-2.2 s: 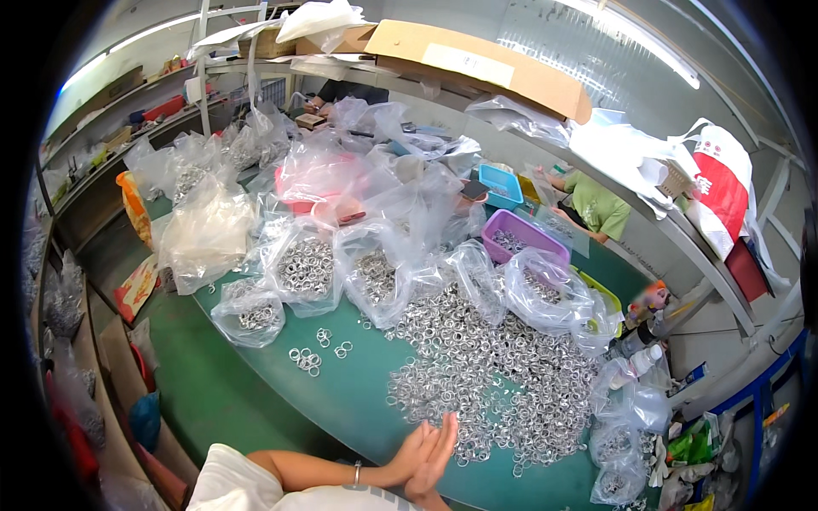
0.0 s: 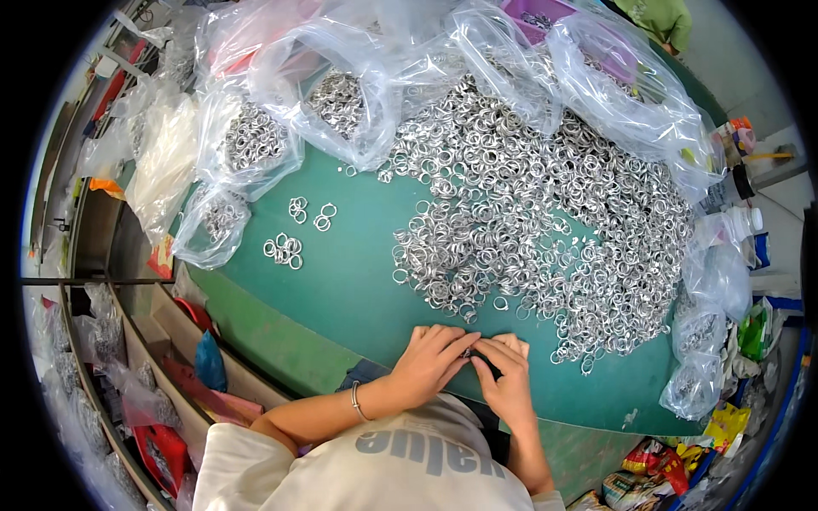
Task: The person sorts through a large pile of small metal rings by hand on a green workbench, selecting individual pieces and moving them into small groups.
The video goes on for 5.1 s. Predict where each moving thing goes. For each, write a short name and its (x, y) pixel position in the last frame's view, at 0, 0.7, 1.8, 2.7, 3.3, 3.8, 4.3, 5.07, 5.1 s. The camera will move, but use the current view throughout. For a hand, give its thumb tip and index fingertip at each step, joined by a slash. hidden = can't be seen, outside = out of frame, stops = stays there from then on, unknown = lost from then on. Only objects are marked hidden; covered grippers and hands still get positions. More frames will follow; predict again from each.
small bunch of silver rings: hidden hidden hidden (460, 299) (464, 314) (410, 255) (400, 308) (421, 240) (422, 237)
left hand: (461, 363)/(474, 337) (393, 318)/(399, 298) (387, 308)/(392, 285) (435, 312)/(439, 281) (450, 330)/(458, 304) (423, 264)/(420, 233) (408, 312)/(407, 291) (436, 196)/(432, 182) (438, 196)/(430, 181)
right hand: (472, 359)/(473, 344) (496, 332)/(493, 305) (439, 312)/(437, 281) (469, 297)/(469, 287) (477, 321)/(480, 315) (472, 322)/(478, 293) (508, 310)/(514, 296) (496, 338)/(498, 324) unknown

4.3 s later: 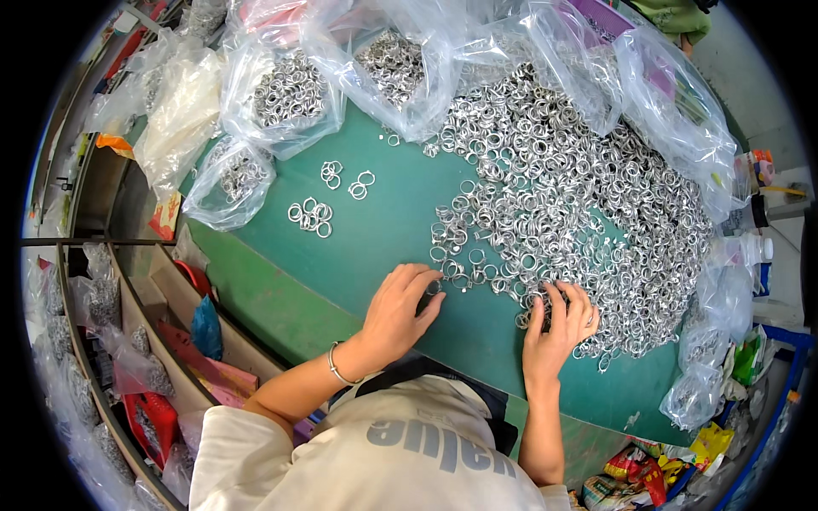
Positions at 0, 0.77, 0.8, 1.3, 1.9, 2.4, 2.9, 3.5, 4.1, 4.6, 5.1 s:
small bunch of silver rings: (432, 289) (460, 221) (461, 218) (478, 176) (490, 212) (498, 217) (496, 237) (515, 275) (535, 305) (537, 304) (538, 316)
left hand: (438, 293)/(441, 272) (475, 177)/(474, 163) (477, 178)/(471, 162) (475, 184)/(478, 164) (497, 208)/(492, 198) (498, 203)/(497, 210) (493, 250)/(514, 225) (518, 285)/(532, 268) (527, 294)/(528, 297) (520, 309)/(529, 297) (522, 324)/(531, 314)
right hand: (537, 300)/(544, 287) (522, 327)/(526, 313) unknown

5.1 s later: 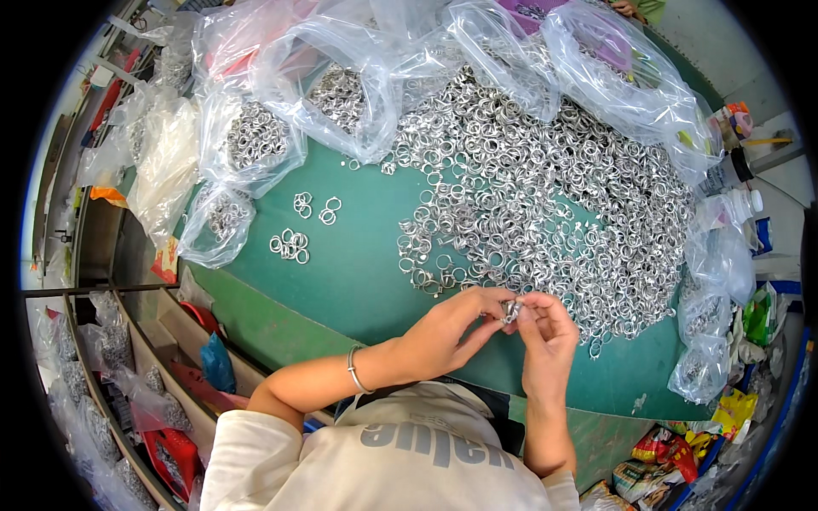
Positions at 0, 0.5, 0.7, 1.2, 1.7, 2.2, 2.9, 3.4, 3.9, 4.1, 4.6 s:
small bunch of silver rings: (509, 312) (510, 341) (510, 339) (510, 339) hidden hidden (443, 327) (442, 315) (427, 297) hidden hidden
left hand: (494, 322)/(499, 310) (498, 352)/(506, 335) (500, 352)/(519, 326) (495, 340)/(501, 337) (482, 279)/(485, 260) (514, 216)/(512, 205) (461, 287)/(462, 322) (455, 271)/(472, 295) (449, 297)/(466, 285) (442, 267)/(455, 241) (443, 312)/(464, 291)
right hand: (518, 309)/(518, 296) (525, 338)/(524, 328) (522, 342)/(522, 333) (516, 342)/(512, 335) (543, 256)/(544, 245) (539, 238)/(546, 235) (481, 292)/(492, 280) (483, 292)/(486, 287) (485, 289)/(486, 260) (501, 290)/(501, 269) (521, 290)/(527, 279)

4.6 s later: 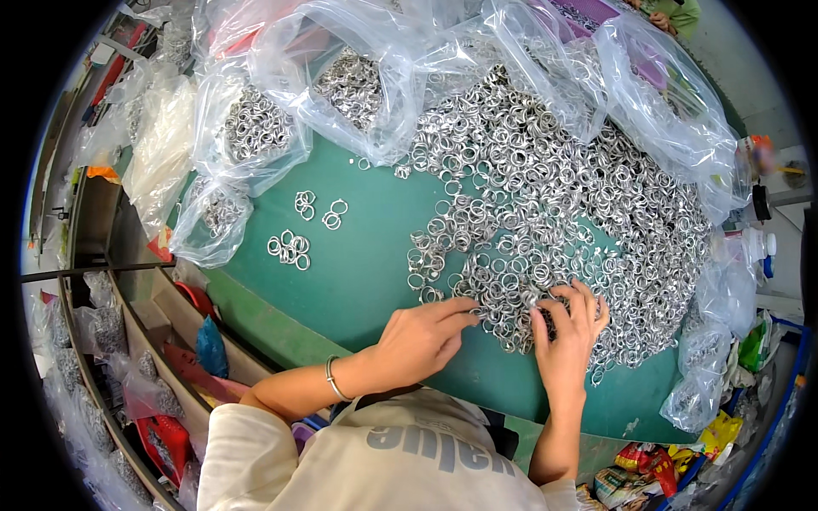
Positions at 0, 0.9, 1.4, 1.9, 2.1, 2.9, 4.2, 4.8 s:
left hand: (451, 331)/(475, 312) (457, 323)/(468, 302) (494, 339)/(506, 323) (499, 326)/(529, 306) (508, 330)/(540, 314) (487, 332)/(494, 320) (493, 371)/(509, 363) (482, 335)/(503, 338)
right hand: (532, 313)/(540, 303) (549, 342)/(555, 331) (555, 350)/(568, 337) (543, 359)/(549, 349) (549, 345)/(563, 329) (511, 365)/(523, 349) (539, 313)/(547, 308) (518, 353)/(523, 345)

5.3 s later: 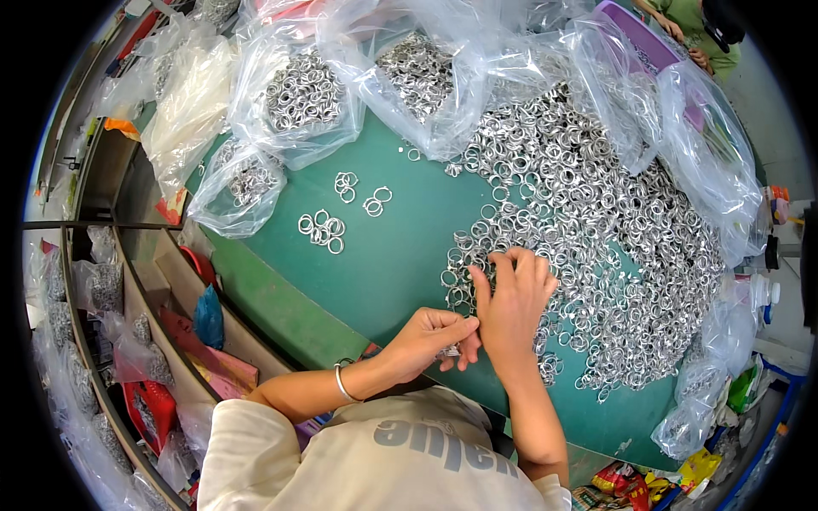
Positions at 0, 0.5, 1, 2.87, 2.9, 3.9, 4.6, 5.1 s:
small bunch of silver rings: (450, 351) (445, 338) (455, 327) (459, 315) (458, 313) (458, 337) (461, 328) (462, 356)
tangled silver rings: hidden (485, 259) (503, 312) (503, 336) (503, 336) (506, 329) (511, 334) (510, 347)
left hand: (474, 319)/(470, 349) (462, 308)/(468, 322) (490, 324)/(496, 292) (491, 323)/(496, 317) (491, 322)/(495, 318) (492, 319)/(495, 319) (499, 334)/(509, 324) (492, 349)/(502, 337)
right hand: (479, 271)/(492, 261) (481, 267)/(487, 264) (531, 311)/(523, 315) (508, 342)/(509, 334) (509, 342)/(510, 334) (509, 340)/(520, 329) (519, 337)/(516, 336) (523, 341)/(513, 349)

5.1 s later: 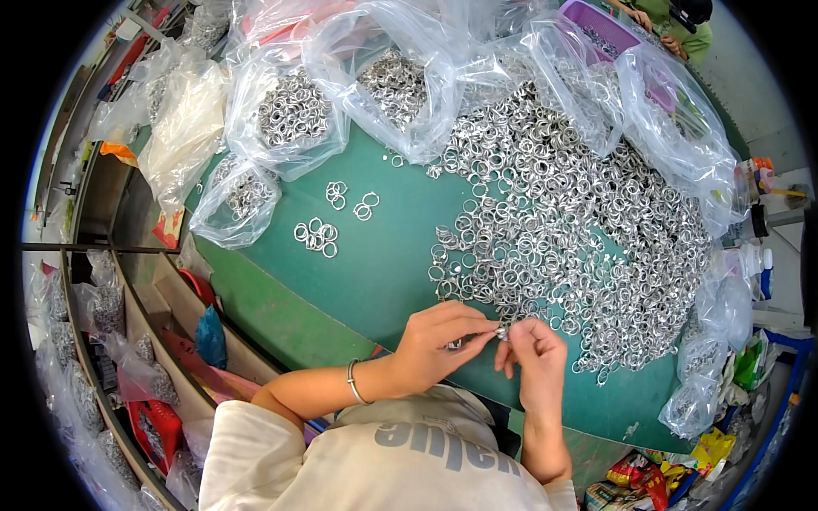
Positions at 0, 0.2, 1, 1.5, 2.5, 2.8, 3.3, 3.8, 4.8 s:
small bunch of silver rings: (455, 344) (459, 341) (463, 337) (468, 337) (454, 336) (448, 347) (453, 337) (457, 363) (468, 366)
tangled silver rings: (501, 332) (501, 331) (504, 329) (507, 321) (506, 327) (503, 336) (505, 345) (511, 352) (510, 344)
left hand: (484, 336)/(491, 322) (486, 337)/(489, 324) (488, 343)/(488, 331) (491, 336)/(492, 324) (488, 328)/(501, 316) (486, 339)/(499, 332) (490, 338)/(497, 333) (490, 349)/(501, 344) (491, 345)/(495, 342)
right hand: (513, 326)/(504, 335) (520, 325)/(512, 336) (504, 335)/(508, 312) (507, 332)/(514, 311) (499, 338)/(510, 318) (501, 353)/(511, 330) (504, 357)/(511, 337) (517, 362)/(522, 343) (517, 350)/(515, 329)

